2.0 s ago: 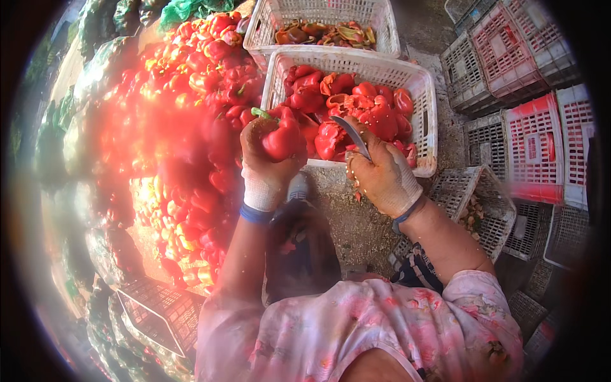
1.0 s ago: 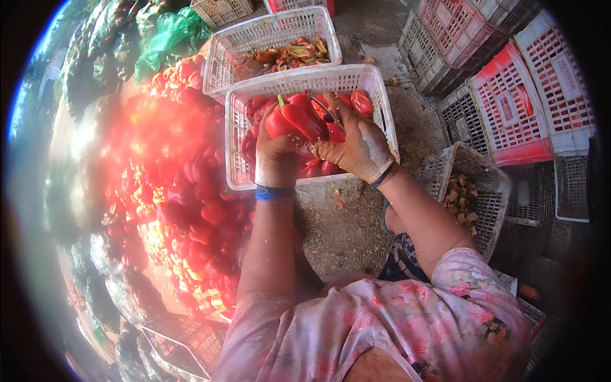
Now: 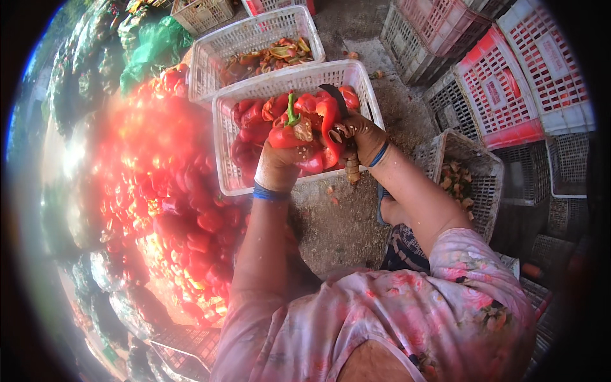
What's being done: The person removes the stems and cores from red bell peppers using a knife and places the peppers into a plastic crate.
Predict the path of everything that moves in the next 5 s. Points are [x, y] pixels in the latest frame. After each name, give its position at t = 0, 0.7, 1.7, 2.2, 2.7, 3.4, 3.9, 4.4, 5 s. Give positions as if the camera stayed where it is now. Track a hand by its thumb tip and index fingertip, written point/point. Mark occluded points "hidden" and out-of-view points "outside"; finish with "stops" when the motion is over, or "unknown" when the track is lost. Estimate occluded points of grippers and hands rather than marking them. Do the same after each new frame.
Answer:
curved knife with wooden handle: [346, 124] [353, 132] [386, 100] [412, 106] [478, 127] [461, 131] [445, 136] [275, 199] [314, 159]
red bell pepper: [304, 129] [332, 123] [324, 135] [333, 99] hidden hidden hidden hidden hidden
red bell pepper: hidden [256, 301] hidden hidden hidden [286, 287] [278, 272] [216, 210] [347, 156]
left hand: [320, 148]/[311, 118] [327, 133]/[318, 122] [324, 136]/[313, 120] [333, 99]/[329, 86] [221, 154]/[220, 149] [295, 288]/[280, 290] [280, 271]/[273, 273] [239, 213]/[214, 193] [290, 147]/[279, 135]
right hand: [340, 124]/[322, 115] [327, 102]/[325, 105] [392, 70]/[369, 81] [413, 80]/[397, 92] [475, 104]/[465, 109] [485, 169]/[483, 178] [429, 124]/[431, 115] [280, 200]/[259, 171] [305, 169]/[302, 167]

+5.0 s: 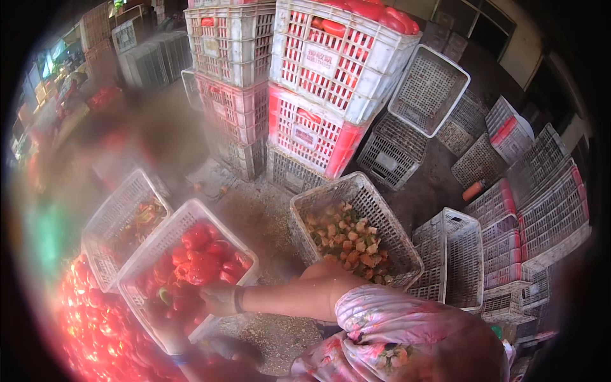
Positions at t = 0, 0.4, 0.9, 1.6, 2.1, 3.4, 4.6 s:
curved knife with wooden handle: [196, 301] [200, 274] [202, 271] [218, 275] [216, 234] [263, 211] [238, 266]
red bell pepper: [180, 298] [179, 302] [185, 285] [182, 278] [179, 281] [164, 291] hidden
left hand: [177, 301]/[165, 297] [190, 305]/[169, 287] [191, 293]/[187, 278] [182, 282]/[173, 273] [181, 279]/[168, 274] [179, 286]/[158, 282] [183, 372]/[177, 380]
right hand: [210, 307]/[209, 306] [192, 296]/[178, 270] [191, 294]/[178, 266] [190, 256]/[192, 251] [206, 253]/[213, 242] [243, 205]/[243, 206] [226, 269]/[221, 257]

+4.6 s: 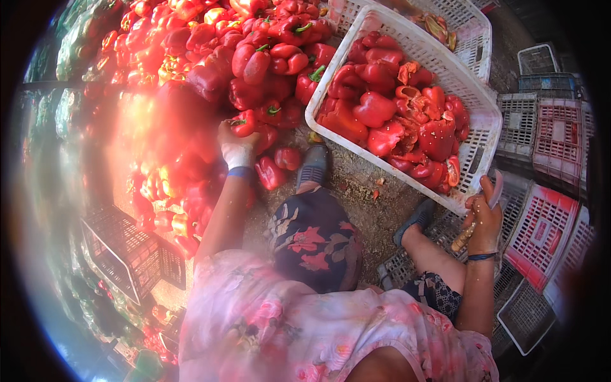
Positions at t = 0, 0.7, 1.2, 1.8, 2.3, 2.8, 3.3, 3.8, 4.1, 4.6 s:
curved knife with wooden handle: [482, 210] [423, 190] [510, 196] [499, 186] [497, 195] [491, 227] [514, 215] [530, 223] [532, 226] [522, 189]
red bell pepper: [248, 127] [420, 107] [459, 143] [440, 151] [443, 149] [456, 147] [457, 155] [523, 168] [521, 168] [475, 143]
left hand: [257, 128]/[235, 121] [477, 173]/[478, 110] [499, 190]/[500, 154] [487, 188]/[492, 164] [485, 187]/[485, 151] [501, 182]/[503, 144] [508, 206]/[520, 186] [436, 186]/[440, 163] [448, 193]/[449, 175] [521, 167]/[496, 167]
right hand: [479, 197]/[481, 179] [425, 194]/[431, 162] [492, 204]/[508, 160] [492, 181]/[488, 157] [485, 203]/[485, 159] [524, 199]/[514, 161] [548, 200]/[538, 183] [563, 213]/[563, 193] [559, 214]/[555, 191] [505, 194]/[525, 183]

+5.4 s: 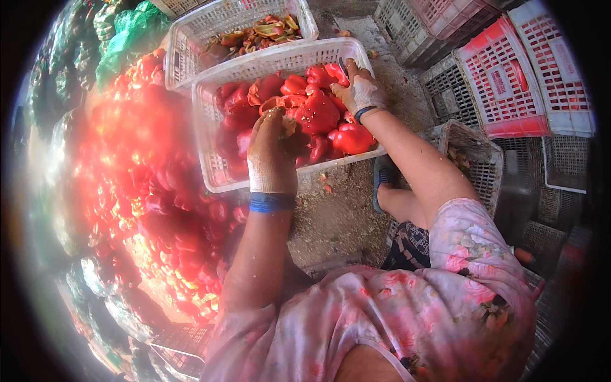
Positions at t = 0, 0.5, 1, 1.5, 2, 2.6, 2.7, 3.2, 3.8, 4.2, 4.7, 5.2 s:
curved knife with wooden handle: [345, 72] [371, 97] [398, 127] [373, 134] [358, 139] [262, 173] [274, 165] [323, 122] [322, 121] [334, 105] [353, 76] [297, 71]
red bell pepper: hidden hidden [230, 271] [242, 254] [239, 243] [216, 180] [233, 171] [272, 161] [324, 161] [326, 169] [309, 132] [273, 119]
left hand: [277, 113]/[288, 109] [415, 92]/[392, 80] [208, 186]/[210, 182] [251, 262]/[242, 256] [245, 242]/[246, 241] [239, 179]/[224, 151] [242, 162]/[243, 140] [237, 121]/[254, 105] [292, 133]/[311, 125] [298, 128]/[314, 119] [321, 134]/[308, 131] [259, 123]/[269, 120]
right hand: [333, 87]/[349, 73] [343, 105]/[348, 102] [396, 102]/[379, 103] [368, 129]/[355, 130] [349, 130]/[341, 131] [276, 175]/[272, 170] [286, 167]/[289, 160] [324, 127]/[327, 117] [319, 162]/[320, 159] [332, 117]/[326, 130] [337, 51]/[321, 62] [290, 74]/[297, 59]

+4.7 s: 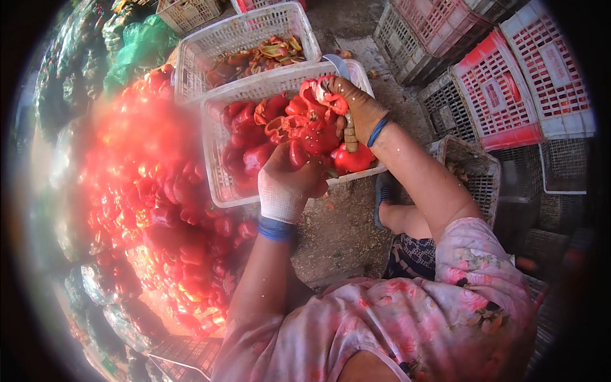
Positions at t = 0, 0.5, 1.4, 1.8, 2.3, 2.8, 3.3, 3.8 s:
curved knife with wooden handle: [347, 100] [294, 95] [344, 129] [379, 110] [390, 118] [403, 118] hidden hidden
red bell pepper: [307, 156] [274, 144] [295, 119] [266, 94] [273, 101] hidden hidden hidden
left hand: [318, 157]/[306, 154] [260, 147]/[269, 143] [303, 121]/[298, 123] [272, 103]/[260, 97] [282, 106]/[279, 99] [293, 101]/[292, 101] [194, 234]/[197, 239] [231, 264]/[218, 265]
right hand: [331, 78]/[317, 87] [287, 98]/[294, 83] [333, 101]/[325, 116] [374, 88]/[365, 97] [384, 91]/[374, 101] [394, 93]/[387, 101] [486, 191]/[489, 193] [473, 150]/[473, 153]

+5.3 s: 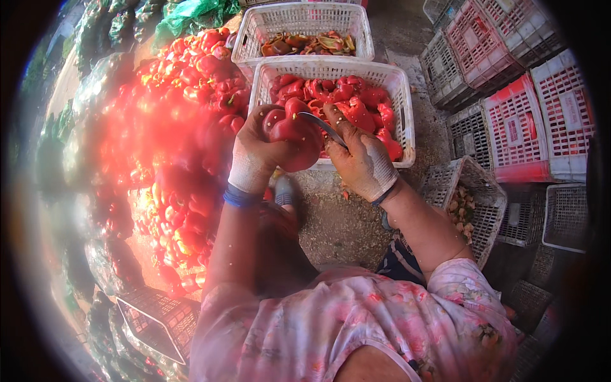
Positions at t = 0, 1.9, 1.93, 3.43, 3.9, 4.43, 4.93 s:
curved knife with wooden handle: [330, 132] [392, 122] [395, 121] [286, 116] [302, 127] [380, 116] [355, 105]
red bell pepper: [294, 135] [361, 119] [362, 119] [242, 121] [309, 136] [278, 100] hidden
left hand: [297, 141]/[280, 110] [350, 126]/[350, 122] [351, 126]/[352, 121] [233, 112]/[239, 108] [310, 135]/[309, 126] [283, 103]/[279, 98] [311, 113]/[309, 119]
right hand: [334, 142]/[329, 106] [368, 126]/[366, 121] [374, 122]/[370, 120] [281, 130]/[278, 123] [304, 152]/[308, 109] [388, 85]/[374, 95] [344, 110]/[352, 111]

